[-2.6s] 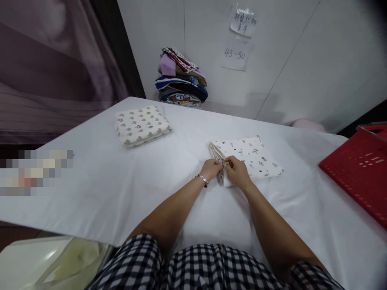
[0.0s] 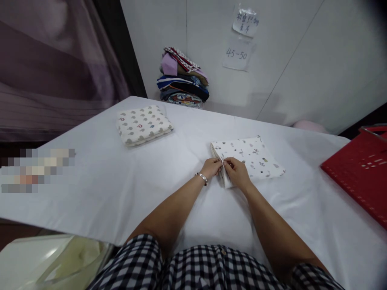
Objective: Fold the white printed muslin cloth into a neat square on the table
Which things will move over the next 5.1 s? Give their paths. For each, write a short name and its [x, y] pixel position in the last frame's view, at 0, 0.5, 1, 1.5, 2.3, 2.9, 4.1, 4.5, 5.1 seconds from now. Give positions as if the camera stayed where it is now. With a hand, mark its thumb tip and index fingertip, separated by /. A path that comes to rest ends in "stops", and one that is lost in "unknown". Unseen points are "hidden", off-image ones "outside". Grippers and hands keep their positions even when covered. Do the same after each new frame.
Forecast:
right hand: [225, 163]/[223, 161] [224, 163]/[223, 161] [225, 164]/[223, 161] [237, 161]/[235, 158] [221, 168]/[220, 158] [229, 164]/[225, 159] stops

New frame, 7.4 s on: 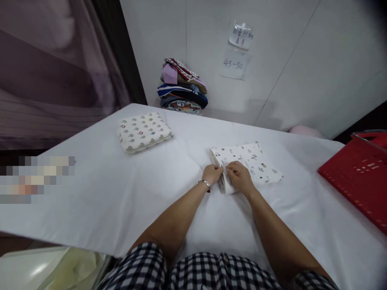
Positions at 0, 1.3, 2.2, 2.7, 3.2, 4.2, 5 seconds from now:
white printed muslin cloth: [245, 165] [241, 165] [242, 164] [241, 165] [242, 168] [247, 178] [245, 179]
left hand: [221, 169]/[220, 174] [223, 168]/[220, 174] [220, 170]/[219, 174] [220, 169]/[218, 173] [218, 170]/[216, 174] [218, 178]/[214, 183] [215, 179]/[213, 182]
right hand: [228, 170]/[225, 170] [218, 153]/[212, 151] [217, 149]/[214, 143] [242, 158]/[243, 151] unknown

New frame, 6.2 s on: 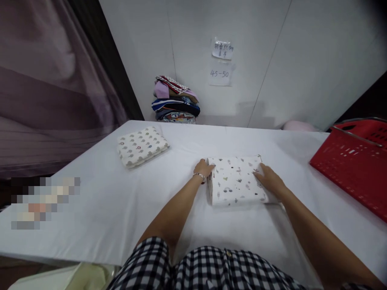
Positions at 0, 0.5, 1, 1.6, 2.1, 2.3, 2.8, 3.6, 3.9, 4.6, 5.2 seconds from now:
white printed muslin cloth: [238, 180] [240, 176] [245, 171] stops
left hand: [214, 165]/[206, 161] [219, 179]/[210, 173] [211, 175]/[212, 171] [211, 173]/[211, 173] [213, 173]/[211, 176] [212, 173]/[212, 177] [209, 169]/[210, 170] [212, 173]/[212, 174] [213, 174]/[213, 175] [214, 176]/[213, 176] [213, 174]/[213, 172]
right hand: [254, 171]/[259, 162] [249, 154]/[249, 145] [218, 182]/[217, 175] [219, 172]/[221, 177] [217, 172]/[220, 177] [215, 175]/[216, 177] [219, 173]/[218, 173] stops

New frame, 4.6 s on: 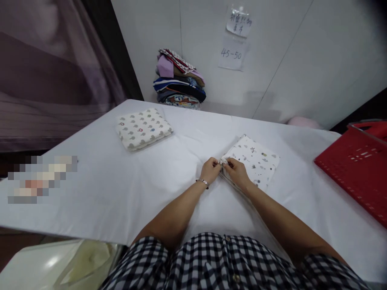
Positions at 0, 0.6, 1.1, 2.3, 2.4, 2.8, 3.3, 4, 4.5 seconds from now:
white printed muslin cloth: [250, 164] [249, 165] [249, 164] [248, 163] [247, 163] [248, 164] [251, 167] [250, 174] [250, 173]
left hand: [219, 166]/[218, 166] [218, 164]/[218, 162] [217, 164]/[218, 162] [215, 164]/[214, 162] [215, 164]/[214, 162] [214, 165]/[215, 160] [224, 175]/[227, 175] [229, 184]/[234, 182] [230, 185]/[235, 183]
right hand: [224, 164]/[224, 165] [227, 162]/[226, 164] [220, 169]/[221, 166] [232, 183]/[224, 176] [238, 189]/[230, 179] [245, 198]/[238, 186] [263, 203]/[252, 195] [241, 146]/[236, 142] [231, 141]/[229, 139]

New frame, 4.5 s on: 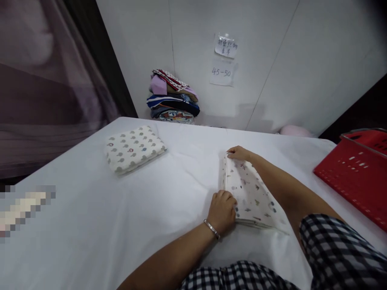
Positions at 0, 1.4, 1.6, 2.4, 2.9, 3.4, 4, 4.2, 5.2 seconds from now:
white printed muslin cloth: [252, 192] [247, 185] [247, 185] [235, 182] [230, 187] [228, 184] stops
left hand: [232, 209]/[237, 205] [225, 200]/[229, 198] [225, 199]/[229, 198] [206, 190]/[204, 179] [203, 195]/[203, 186] [229, 209]/[229, 206] [229, 208]/[228, 206] [229, 206]/[227, 205] [240, 211]/[242, 211]
right hand: [228, 156]/[226, 153] [226, 177]/[224, 168] [233, 197]/[227, 186] [248, 210]/[248, 196] [264, 216]/[258, 210] [248, 217]/[243, 212] [254, 219]/[245, 210] [251, 222]/[244, 212] [254, 216]/[248, 214]

